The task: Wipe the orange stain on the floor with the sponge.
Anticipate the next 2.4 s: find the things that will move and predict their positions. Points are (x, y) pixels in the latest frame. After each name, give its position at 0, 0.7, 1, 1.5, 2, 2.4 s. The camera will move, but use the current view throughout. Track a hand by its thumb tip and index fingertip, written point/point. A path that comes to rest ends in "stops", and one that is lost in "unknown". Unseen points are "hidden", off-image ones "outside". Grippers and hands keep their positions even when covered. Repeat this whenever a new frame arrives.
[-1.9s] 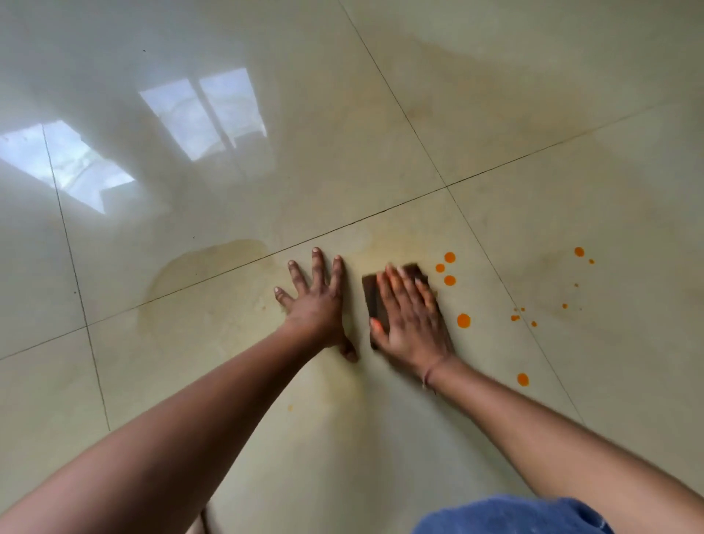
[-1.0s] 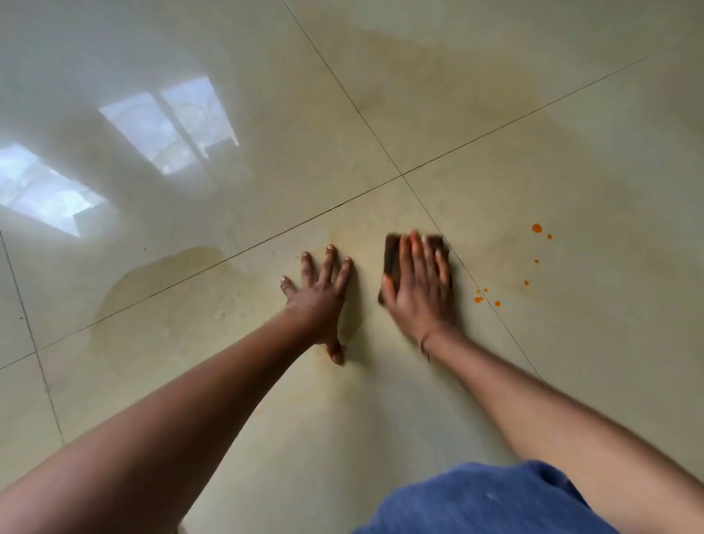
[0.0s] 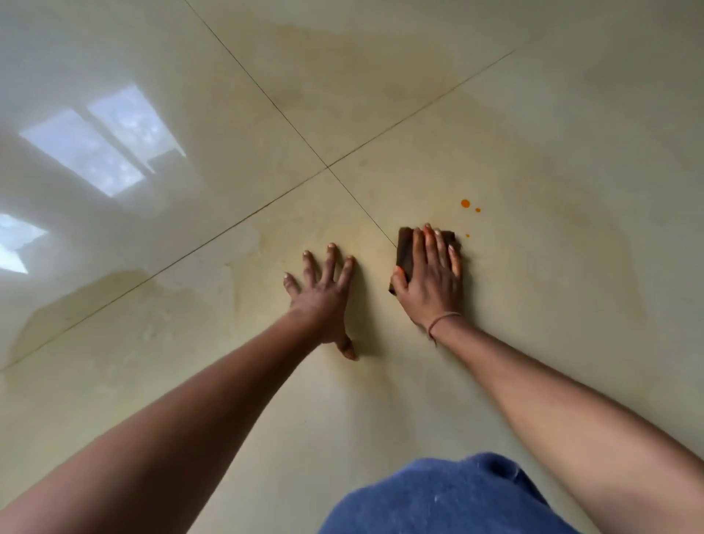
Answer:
dark brown sponge: (425, 262) (447, 277) (455, 296) (476, 229) (478, 266) (484, 260)
left hand: (353, 355)/(346, 256) (354, 356)/(349, 256) (371, 343)/(368, 245) (407, 288)/(411, 202) (407, 286)/(410, 199) (404, 284)/(399, 198)
right hand: (400, 269)/(424, 238) (422, 286)/(438, 251) (432, 306)/(445, 269) (454, 232)/(476, 208) (457, 275)/(469, 237) (463, 266)/(476, 233)

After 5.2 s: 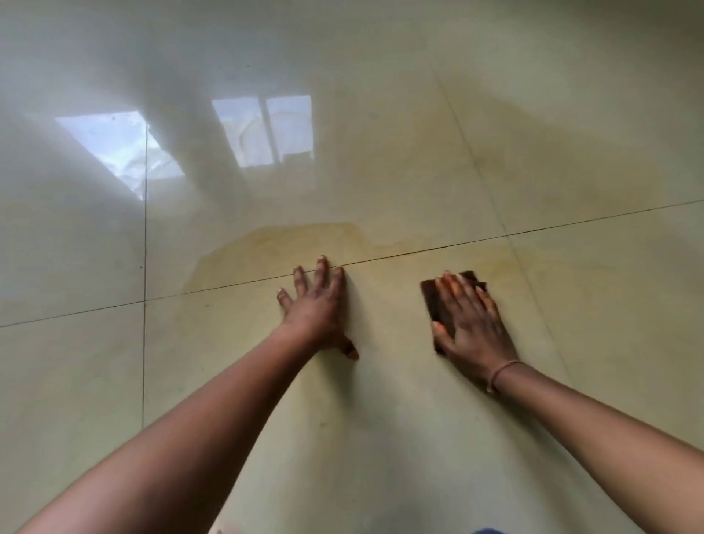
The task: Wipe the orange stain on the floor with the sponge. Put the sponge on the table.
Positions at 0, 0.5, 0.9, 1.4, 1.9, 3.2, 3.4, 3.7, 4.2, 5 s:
dark brown sponge: (456, 312) (324, 252) (327, 232) (292, 293) (420, 308) (489, 384) (420, 388) (377, 478) hidden hidden
left hand: (355, 356)/(335, 263) (293, 355)/(239, 272) (228, 389)/(164, 309) (234, 387)/(176, 305) (353, 370)/(330, 278) (358, 368)/(406, 289) (354, 370)/(375, 294) (324, 423)/(316, 377) unknown
right hand: (436, 324)/(441, 283) (296, 265)/(305, 223) (299, 239)/(313, 205) (277, 313)/(271, 274) (398, 320)/(402, 280) (465, 399)/(468, 352) (391, 405)/(395, 362) (381, 442)/(365, 415) unknown

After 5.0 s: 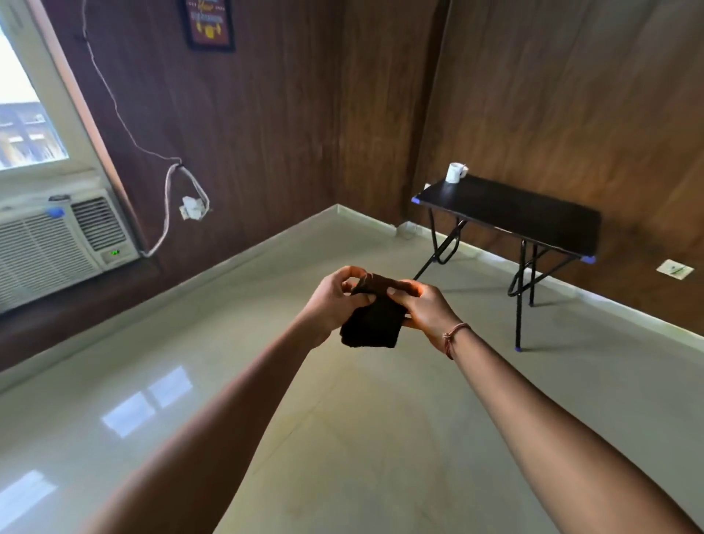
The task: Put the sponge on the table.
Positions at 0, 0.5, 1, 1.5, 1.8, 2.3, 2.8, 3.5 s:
dark brown sponge: (375, 314) (500, 281) (533, 253) (509, 196) (496, 185) (496, 187) (528, 196) (539, 230)
left hand: (369, 299)/(369, 282) (498, 261)/(496, 255) (520, 242)/(525, 235) (500, 191)/(503, 184) (489, 182)/(491, 178) (491, 178)/(487, 189) (527, 196)/(529, 194) (532, 229)/(534, 224)
right hand: (388, 289)/(385, 285) (516, 265)/(511, 255) (541, 238)/(534, 233) (515, 184)/(511, 186) (499, 176)/(500, 178) (500, 187)/(500, 189) (537, 197)/(532, 197) (546, 235)/(549, 236)

